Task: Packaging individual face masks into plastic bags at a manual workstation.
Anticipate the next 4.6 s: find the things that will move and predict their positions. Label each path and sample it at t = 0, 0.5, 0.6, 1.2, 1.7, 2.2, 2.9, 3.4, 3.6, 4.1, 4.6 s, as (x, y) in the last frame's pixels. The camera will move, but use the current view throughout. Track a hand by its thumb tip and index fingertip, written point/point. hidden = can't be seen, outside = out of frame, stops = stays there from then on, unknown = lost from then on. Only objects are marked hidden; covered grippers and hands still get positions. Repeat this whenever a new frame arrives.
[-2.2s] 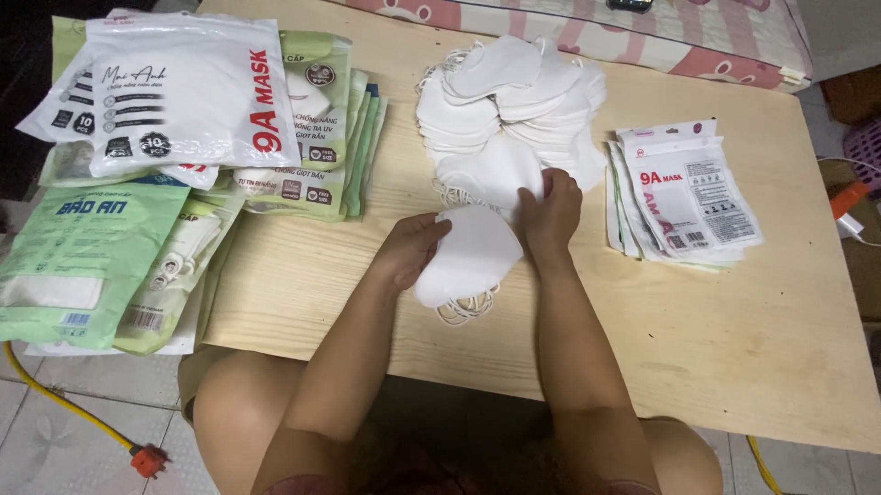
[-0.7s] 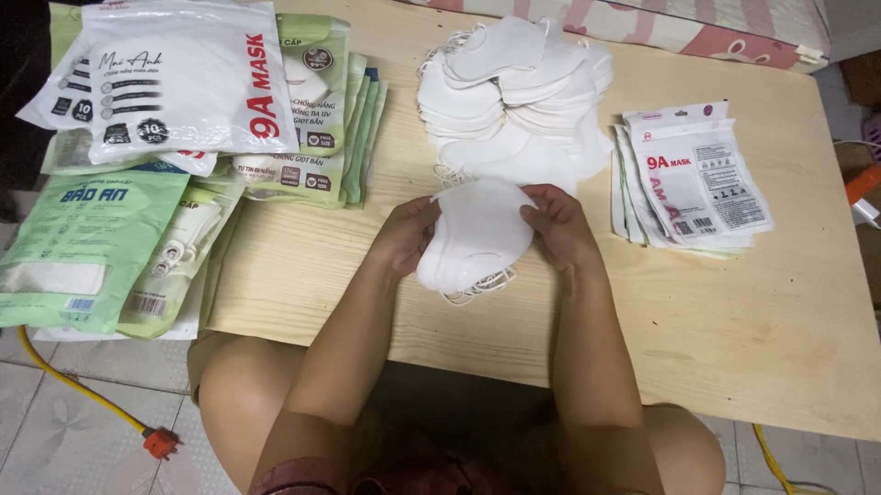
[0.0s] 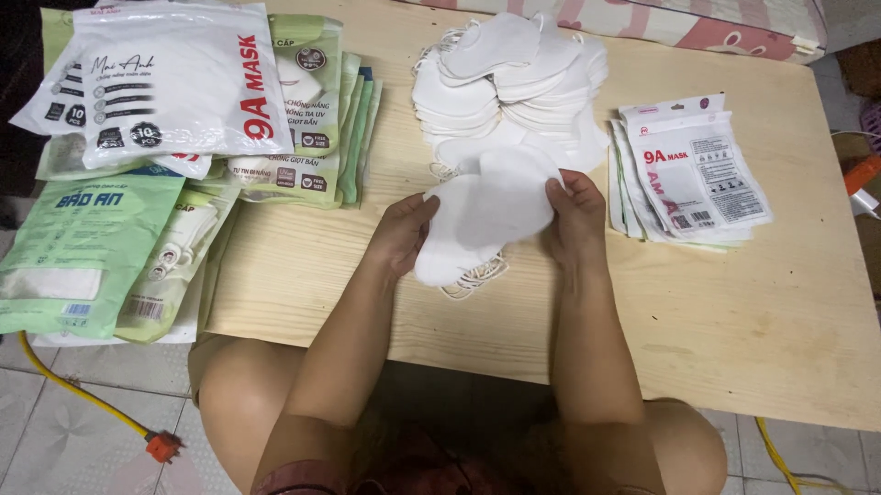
white face mask: (512, 194) (473, 222) (475, 222) hidden hidden hidden hidden hidden hidden hidden hidden
white face mask: hidden hidden (533, 165) (571, 153) (474, 233) hidden hidden hidden hidden hidden hidden
white face mask: hidden hidden hidden hidden (508, 159) (511, 161) (489, 216) (478, 230) (478, 228) (503, 214) (476, 231)
left hand: (436, 199)/(444, 199) (444, 201)/(451, 198) (446, 203)/(451, 197) (445, 215)/(454, 203) (449, 205)/(455, 209) (449, 205)/(454, 211) (439, 197)/(450, 206) (444, 197)/(456, 204) (441, 198)/(453, 203) (441, 201)/(449, 204) (453, 207)/(455, 204)
right hand: (550, 181)/(552, 175) (515, 193)/(516, 187) (542, 177)/(559, 167) (603, 160)/(607, 161) (506, 189)/(512, 180) (529, 165)/(542, 155) (521, 194)/(527, 174) (504, 209)/(508, 198) (507, 202)/(509, 191) (539, 189)/(547, 181) (526, 177)/(547, 170)

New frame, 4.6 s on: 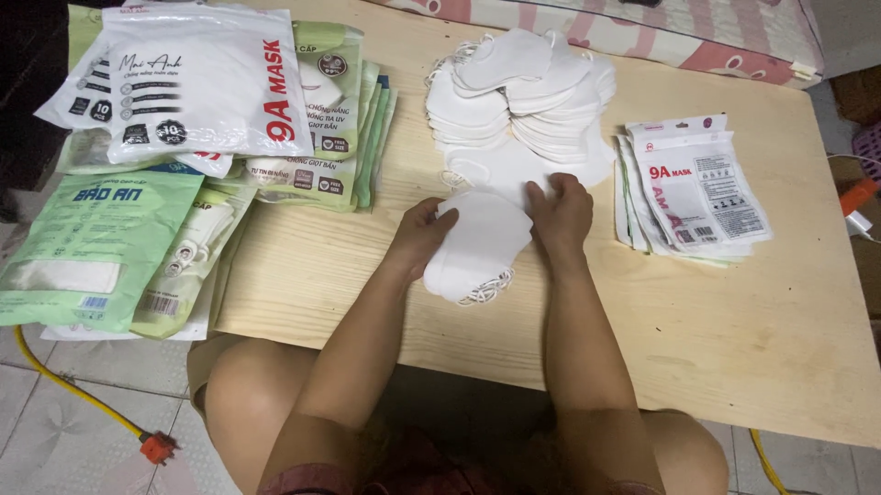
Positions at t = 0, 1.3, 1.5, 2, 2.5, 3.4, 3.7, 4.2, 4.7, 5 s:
white face mask: (512, 173) (490, 232) (492, 223) (485, 236) (498, 208) (469, 237) hidden hidden hidden hidden
white face mask: hidden hidden hidden hidden hidden (491, 174) (477, 204) (502, 223) (492, 235) hidden
left hand: (459, 213)/(461, 209) (457, 207)/(468, 212) (449, 208)/(459, 211) (448, 202)/(460, 210) (458, 206)/(456, 206) (417, 183)/(425, 181) (436, 191)/(442, 189) (453, 207)/(463, 206) (466, 210)/(463, 207) (469, 215)/(473, 220)
right hand: (531, 186)/(551, 180) (518, 225)/(528, 207) (527, 216)/(538, 199) (511, 222)/(521, 213) (540, 200)/(548, 189) (525, 184)/(546, 181) (516, 186)/(527, 180) (522, 223)/(531, 188) (545, 119)/(549, 115) (524, 62)/(567, 52)

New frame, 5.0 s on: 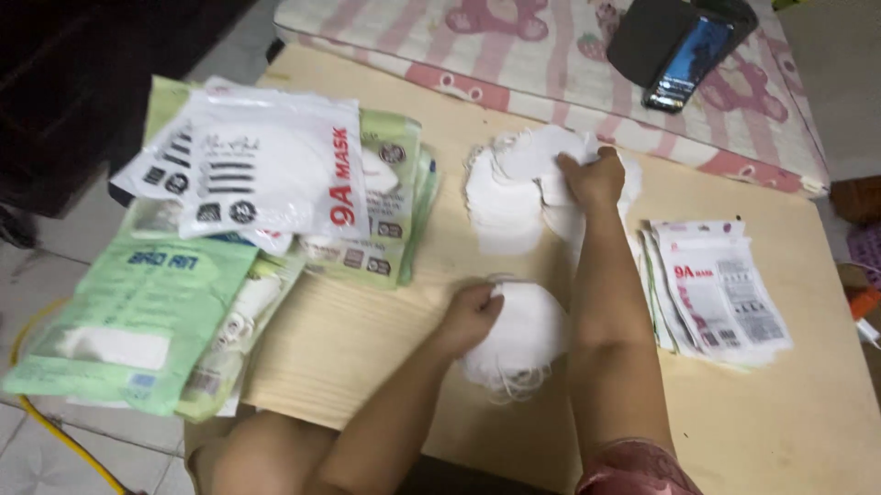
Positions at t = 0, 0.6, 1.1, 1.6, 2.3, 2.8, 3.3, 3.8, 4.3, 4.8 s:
small bundle of white face masks: (544, 153) (609, 185) (635, 336) (671, 356) (674, 372) (753, 342) stops
white face mask: hidden hidden hidden hidden (592, 325) (618, 305) (531, 334) (534, 335) hidden hidden
white face mask: hidden hidden hidden hidden hidden hidden hidden (595, 323) (594, 324) (615, 315)
left hand: (501, 298)/(504, 302) (504, 298)/(500, 309) (504, 298)/(506, 298) (498, 306)/(496, 299) (499, 307)/(499, 300) (491, 306)/(494, 303) (503, 305)/(509, 302) (501, 309)/(506, 304) (497, 320)/(510, 303) (502, 319)/(517, 307)
right hand: (560, 157)/(599, 152) (644, 189)/(657, 179) (592, 298)/(605, 275) (599, 309)/(625, 273) (602, 330)/(628, 309) (657, 299)/(662, 298) (564, 320)/(570, 321) (599, 317)/(635, 290) (604, 322)/(631, 298) (660, 300)/(665, 296)

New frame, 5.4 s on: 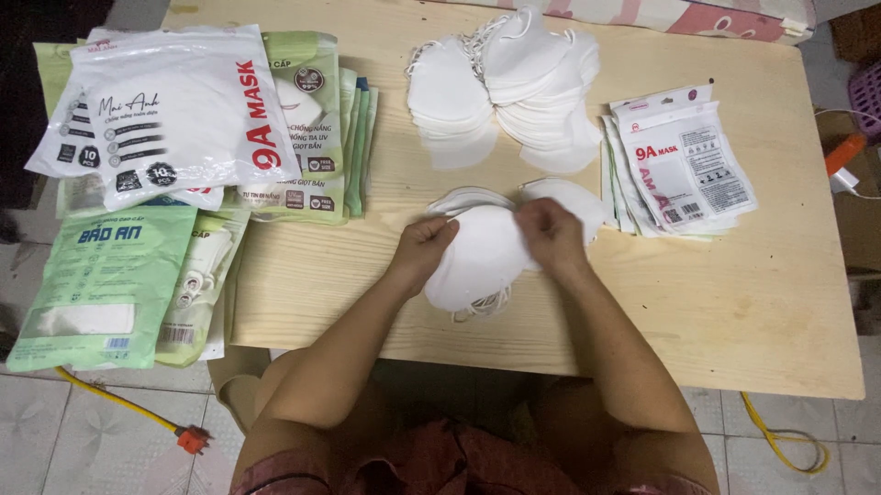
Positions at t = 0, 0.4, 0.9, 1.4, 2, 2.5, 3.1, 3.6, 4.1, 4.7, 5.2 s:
white face mask: hidden (551, 218) (559, 216) (582, 206) (500, 240) (510, 228) (486, 256) (483, 256) hidden hidden hidden
white face mask: hidden hidden hidden hidden hidden hidden hidden (551, 217) (566, 205) (487, 255) (485, 260)
right hand: (520, 214)/(522, 209) (553, 213)/(586, 182) (578, 202)/(589, 189) (633, 187)/(657, 176) (534, 215)/(543, 211) (557, 206)/(564, 201) (519, 220)/(522, 214) (558, 216)/(589, 181) (616, 179)/(622, 175) (516, 228)/(519, 222) (558, 208)/(587, 182)

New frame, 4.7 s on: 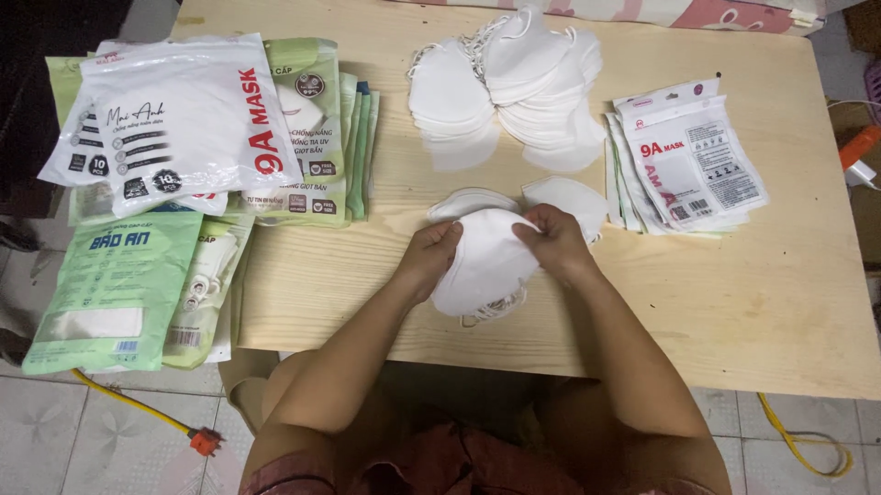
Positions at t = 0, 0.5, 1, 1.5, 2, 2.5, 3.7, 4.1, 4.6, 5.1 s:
white face mask: hidden (554, 216) (556, 216) (577, 190) (499, 249) (482, 255) (492, 258) hidden hidden hidden
white face mask: hidden hidden hidden hidden hidden hidden (553, 211) (557, 211) (507, 251) (493, 259)
left hand: (466, 219)/(482, 228) (462, 225)/(475, 228) (461, 225)/(473, 229) (461, 224)/(473, 229) (455, 225)/(466, 232) (454, 222)/(466, 233) (466, 233)/(465, 210) (465, 241)/(477, 234) (465, 221)/(474, 234) (465, 233)/(474, 234)
right hand: (519, 227)/(522, 221) (561, 206)/(591, 179) (560, 215)/(597, 179) (615, 175)/(627, 169) (529, 221)/(538, 207) (519, 227)/(514, 211) (558, 210)/(594, 174) (579, 194)/(591, 188) (527, 221)/(531, 209) (559, 214)/(585, 188)

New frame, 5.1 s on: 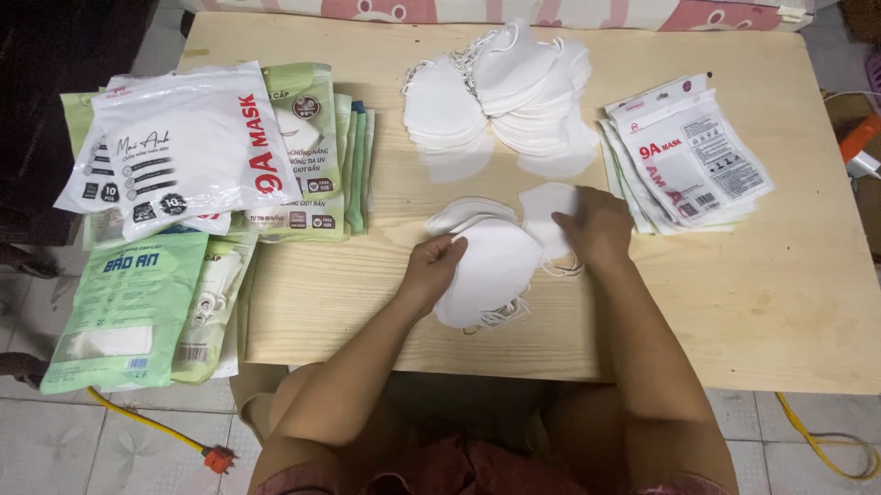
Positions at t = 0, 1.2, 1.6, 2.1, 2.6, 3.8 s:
left hand: (463, 241)/(472, 242) (453, 230)/(470, 236) (457, 231)/(473, 239) (458, 231)/(473, 236) (455, 219)/(472, 230) (469, 248)/(479, 243)
right hand: (556, 218)/(580, 192) (498, 234)/(508, 215) (502, 244)/(514, 214) (508, 234)/(496, 224) (536, 223)/(539, 214) (487, 124)/(492, 74)

